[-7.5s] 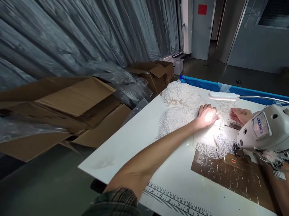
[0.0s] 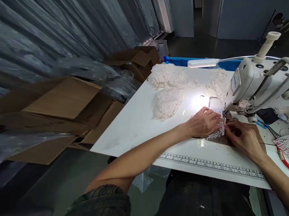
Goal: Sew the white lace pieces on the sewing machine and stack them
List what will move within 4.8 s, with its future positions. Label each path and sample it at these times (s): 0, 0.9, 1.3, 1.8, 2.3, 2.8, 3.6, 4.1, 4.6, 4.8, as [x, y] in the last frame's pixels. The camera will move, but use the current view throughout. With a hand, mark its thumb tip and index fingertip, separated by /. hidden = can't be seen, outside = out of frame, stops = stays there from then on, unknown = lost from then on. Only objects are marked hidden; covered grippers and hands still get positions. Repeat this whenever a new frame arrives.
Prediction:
white lace piece: [213, 127] [212, 126] [212, 125] [212, 125] [212, 124] [211, 125] [212, 120] [212, 119] stops
left hand: [222, 127]/[221, 121] [220, 128]/[218, 130] [222, 129]/[219, 130] [220, 129]/[220, 129] [220, 127]/[219, 126] [220, 128]/[220, 123] [219, 123]/[222, 120] stops
right hand: [227, 128]/[226, 128] [229, 126]/[223, 121] [228, 128]/[222, 122] [234, 128]/[224, 122] [230, 132]/[221, 128] stops

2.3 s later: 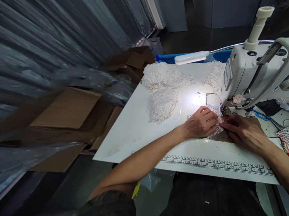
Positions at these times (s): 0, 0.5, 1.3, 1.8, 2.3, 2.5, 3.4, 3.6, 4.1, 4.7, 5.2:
white lace piece: [210, 122] [209, 122] [209, 117] [209, 116] [210, 115] [210, 115] [210, 112] [211, 111] [210, 108] [210, 105] [210, 104]
left hand: [218, 124]/[217, 123] [218, 126]/[218, 119] [217, 120]/[220, 116] [217, 123]/[219, 117] [217, 122]/[220, 117] [217, 122]/[220, 117] [217, 122]/[219, 120] [217, 121]/[219, 117] [220, 115]/[218, 110] [221, 117]/[220, 117] [221, 120]/[218, 119]
right hand: [229, 128]/[220, 125] [230, 129]/[220, 125] [228, 127]/[221, 122] [226, 127]/[220, 124] [228, 128]/[220, 124] [228, 128]/[219, 124] [228, 127]/[219, 122] [228, 126]/[219, 120] [237, 118]/[232, 115] [238, 119]/[233, 119] [240, 118]/[235, 120]

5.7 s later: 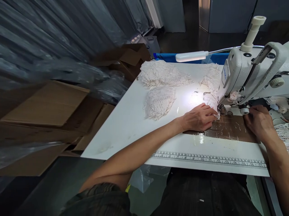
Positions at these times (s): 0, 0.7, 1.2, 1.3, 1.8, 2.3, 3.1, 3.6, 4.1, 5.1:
white lace piece: [207, 103] [207, 102] [205, 97] [204, 96] [204, 96] [204, 96] [204, 96] [204, 97] [204, 97] [208, 99]
blue thread snips: [249, 119] [243, 127] [225, 115] [224, 114] [218, 111] [218, 111] [217, 109] [215, 110] [216, 111] [256, 118]
left hand: [211, 119]/[214, 120] [210, 115]/[211, 123] [214, 112]/[214, 103] [214, 111]/[214, 101] [213, 109]/[214, 97] [212, 107]/[212, 100] [214, 110]/[210, 97] [213, 111]/[211, 96] [215, 114]/[216, 100] [215, 113]/[214, 115]
right hand: [245, 113]/[243, 112] [237, 125]/[239, 125] [226, 116]/[226, 120] [226, 116]/[227, 119] [221, 112]/[221, 109] [220, 113]/[223, 114] [220, 113]/[222, 112] [218, 112]/[219, 113] [217, 113]/[220, 117] [230, 114]/[227, 114]

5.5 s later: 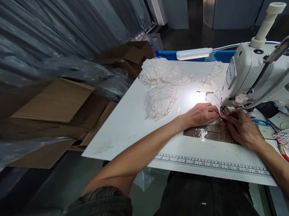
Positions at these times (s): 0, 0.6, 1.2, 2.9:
left hand: [218, 116]/[216, 118] [216, 119]/[215, 120] [216, 120]/[215, 120] [217, 121]/[217, 112]
right hand: [227, 122]/[220, 115] [234, 117]/[227, 114] [234, 119]/[226, 114] [235, 119]/[229, 118]

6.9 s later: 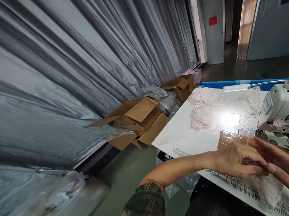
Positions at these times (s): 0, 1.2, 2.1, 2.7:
white lace piece: [266, 183] [244, 150] [241, 144] [239, 145]
left hand: [265, 172]/[269, 171] [253, 142]/[251, 143] [262, 183]/[254, 165] outside/[230, 197]
right hand: [262, 165]/[252, 141] [261, 148]/[254, 144] [251, 144]/[256, 146] [252, 147]/[256, 152]

